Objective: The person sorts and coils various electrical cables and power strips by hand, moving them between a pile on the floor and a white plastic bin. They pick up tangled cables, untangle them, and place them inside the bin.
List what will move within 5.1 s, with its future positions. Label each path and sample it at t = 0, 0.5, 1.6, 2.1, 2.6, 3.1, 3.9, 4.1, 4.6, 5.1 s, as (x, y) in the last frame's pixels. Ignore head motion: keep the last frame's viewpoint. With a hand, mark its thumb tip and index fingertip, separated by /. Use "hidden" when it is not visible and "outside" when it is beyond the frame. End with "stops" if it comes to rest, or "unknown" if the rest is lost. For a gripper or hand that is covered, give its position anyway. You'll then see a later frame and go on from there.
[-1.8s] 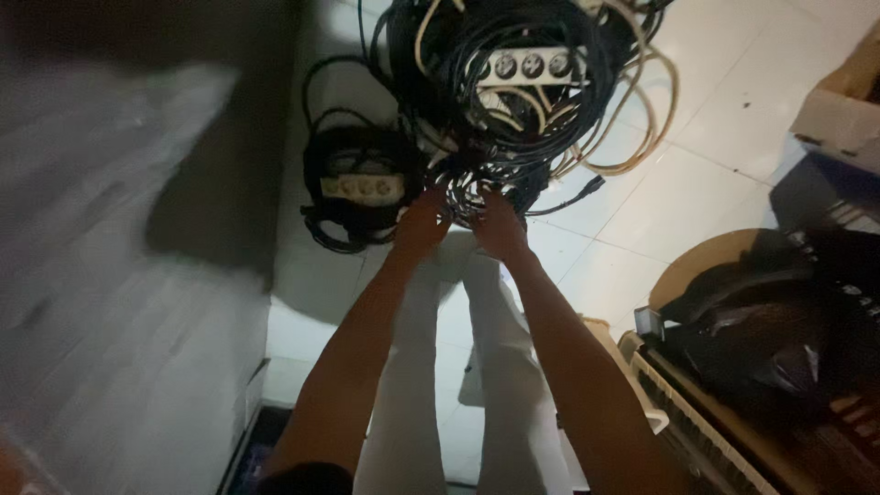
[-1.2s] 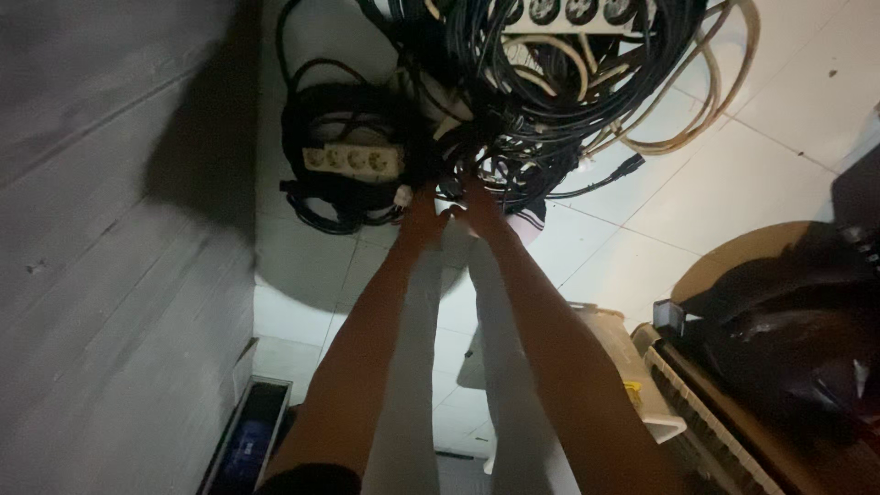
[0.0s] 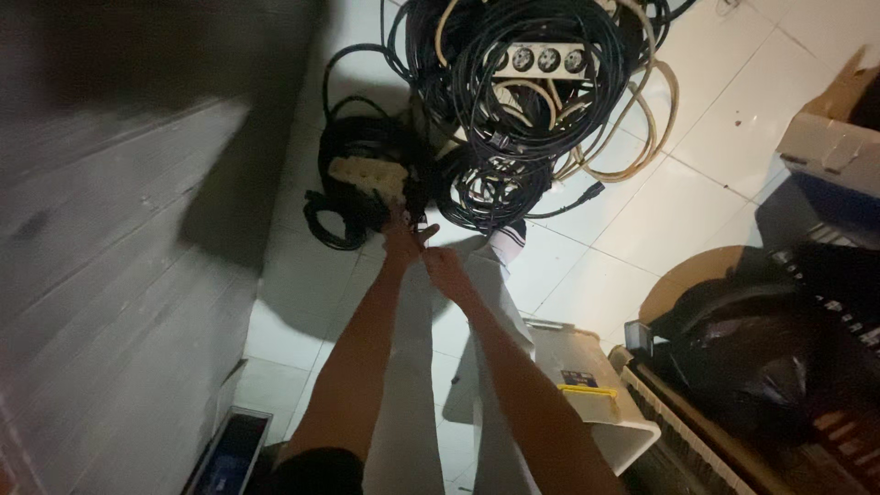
black extension cord with cream power strip: (373, 173) (367, 179) (411, 340) outside outside hidden outside outside outside outside
left hand: (443, 229)/(394, 196) (428, 240)/(409, 218) (399, 309)/(411, 283) outside/(393, 400) outside outside outside outside outside outside
right hand: (425, 259)/(426, 268) (432, 248)/(429, 258) (418, 317)/(431, 302) outside outside unknown

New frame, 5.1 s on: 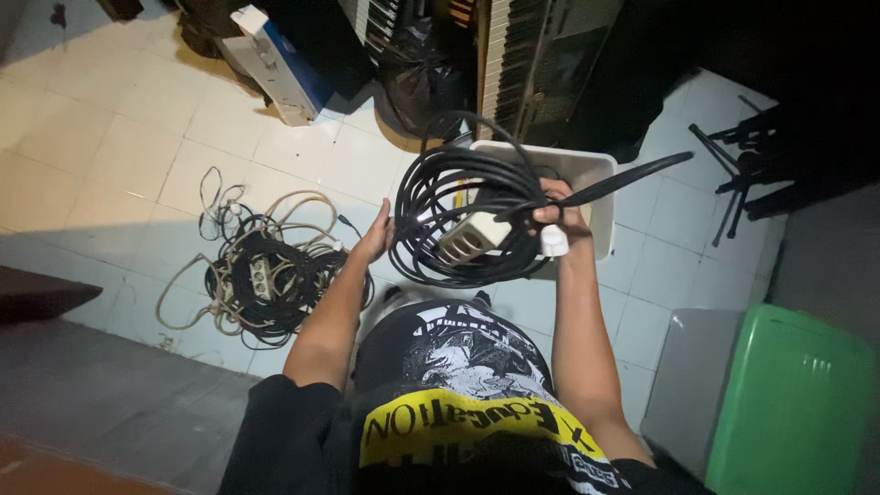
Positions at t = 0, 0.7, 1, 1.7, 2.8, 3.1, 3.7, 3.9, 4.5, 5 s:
black extension cord with cream power strip: (467, 217) (474, 219) (474, 222) (470, 218) (455, 252) (455, 252) (466, 257) (466, 260) (477, 206) (465, 212)
left hand: (389, 199)/(417, 207) (399, 250)/(427, 230) (426, 242)/(430, 232) (420, 204)/(417, 219) (466, 220)/(447, 232) (466, 232)/(456, 234) (467, 252)/(457, 242) (474, 258)/(465, 245) (395, 180)/(389, 173) (381, 212)/(396, 222)
right hand: (538, 215)/(521, 193) (540, 221)/(516, 203) (535, 216)/(523, 208) (529, 232)/(547, 176) (491, 187)/(495, 151) (485, 193)/(487, 159) (488, 245)/(481, 224) (484, 260)/(488, 239) (508, 226)/(504, 210) (510, 232)/(503, 218)

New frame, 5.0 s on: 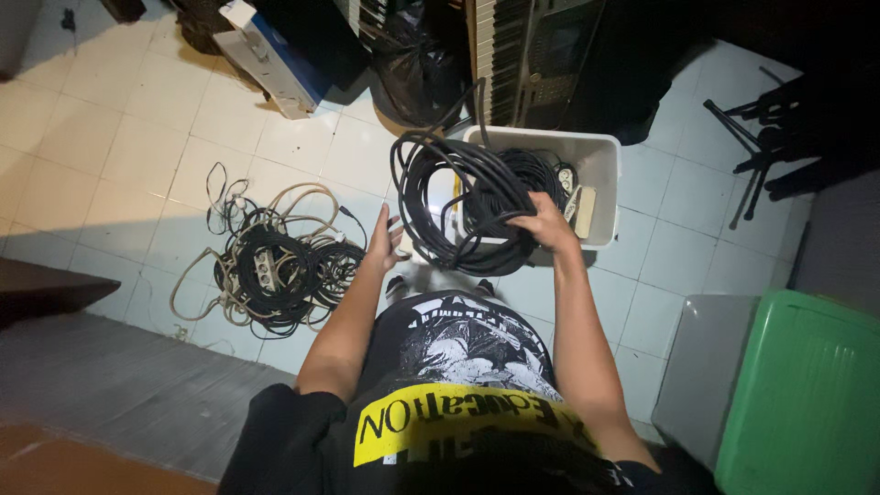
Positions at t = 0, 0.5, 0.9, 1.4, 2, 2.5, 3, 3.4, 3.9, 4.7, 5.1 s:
black extension cord with cream power strip: (465, 203) (455, 231) (454, 229) (456, 236) (454, 246) (461, 235) (473, 205) (473, 199) (493, 195) (500, 219) (514, 195)
left hand: (383, 206)/(399, 216) (448, 135)/(453, 111) (470, 171)/(457, 192) (480, 205)/(476, 226) (482, 219)/(468, 247) (466, 188)/(474, 178) (399, 202)/(392, 202) (388, 206)/(415, 211) (437, 203)/(444, 197) (452, 210)/(459, 211) (472, 188)/(477, 188)
right hand: (510, 223)/(504, 208) (498, 237)/(491, 226) (486, 235)/(485, 220) (478, 240)/(470, 217) (485, 261)/(475, 230) (473, 249)/(474, 231) (501, 227)/(499, 220) (514, 220)/(506, 218) (537, 223)/(530, 221) (533, 243)/(525, 240) (545, 216)/(541, 223)

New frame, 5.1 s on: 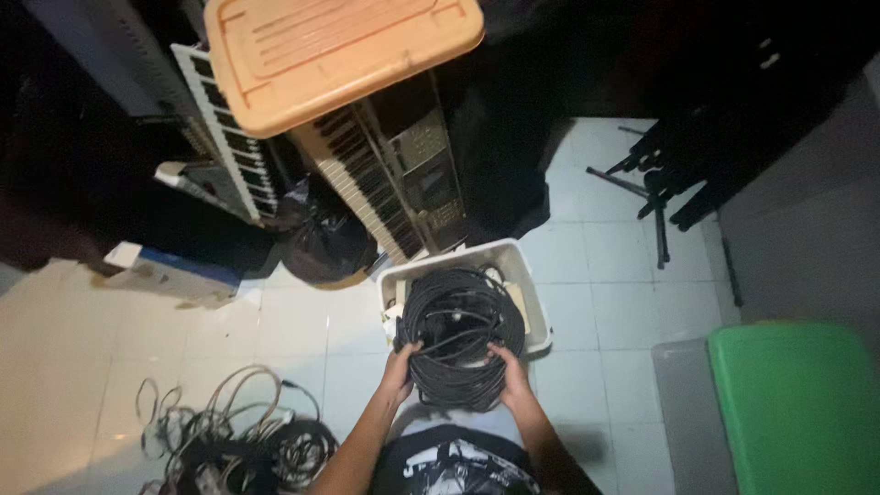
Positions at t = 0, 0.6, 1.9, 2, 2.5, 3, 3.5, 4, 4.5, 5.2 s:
black extension cord with cream power strip: (459, 337) (481, 268) (477, 287) (475, 288) (465, 301) (465, 299) (463, 305) (490, 292) stops
left hand: (418, 344)/(424, 340) (453, 278)/(452, 273) (491, 311)/(472, 308) (478, 317)/(463, 320) (485, 302)/(456, 304) (477, 305)/(451, 302) (479, 312)/(450, 307) (495, 311)/(475, 308) (497, 310)/(485, 295) (485, 280)/(477, 263)
right hand: (494, 347)/(493, 355) (507, 276)/(500, 275) (507, 297)/(524, 283) (499, 297)/(515, 282) (485, 305)/(490, 294) (496, 315)/(507, 305) (496, 326)/(506, 312) (494, 314)/(508, 291) (504, 296)/(521, 271) (505, 266)/(512, 238)

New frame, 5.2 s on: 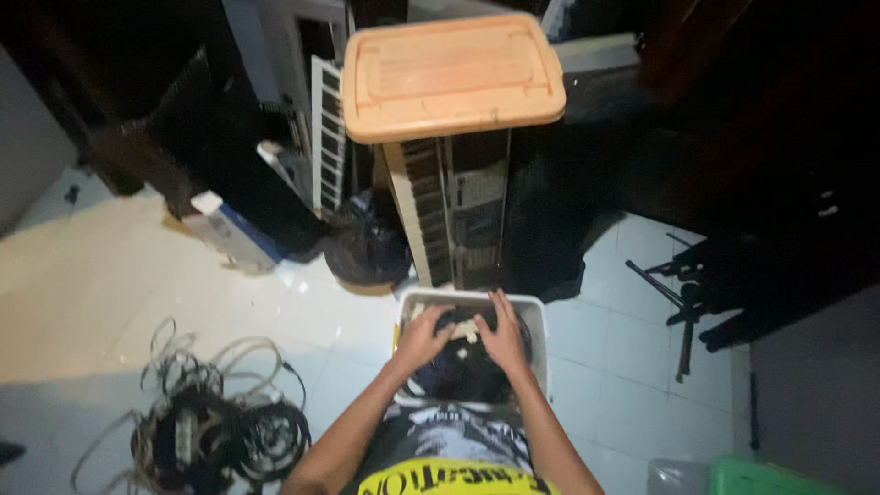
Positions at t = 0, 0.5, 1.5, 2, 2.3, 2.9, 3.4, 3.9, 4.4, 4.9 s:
left hand: (451, 327)/(449, 307) (479, 342)/(474, 329) outside outside outside outside outside outside outside outside
right hand: (477, 318)/(493, 292) (503, 327)/(505, 301) (313, 485)/(293, 455) outside outside outside outside outside outside outside

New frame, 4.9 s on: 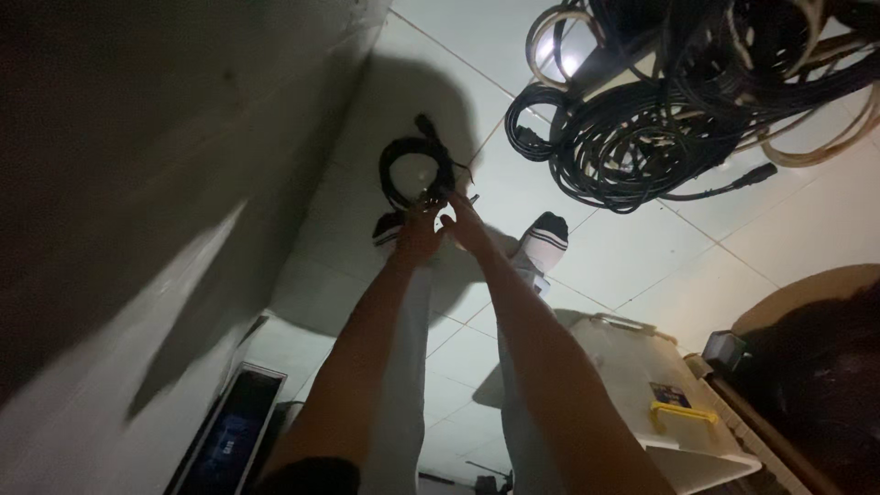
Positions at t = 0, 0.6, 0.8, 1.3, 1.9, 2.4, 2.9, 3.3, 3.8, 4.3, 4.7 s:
small coiled black power cable: (417, 172) (413, 219) (423, 320) hidden hidden hidden hidden hidden hidden hidden hidden
left hand: (444, 225)/(441, 198) (448, 238)/(441, 225) (449, 274)/(444, 260) outside unknown
right hand: (441, 216)/(446, 187) (431, 227)/(430, 236) (430, 267)/(432, 277) outside/(538, 427) outside unknown

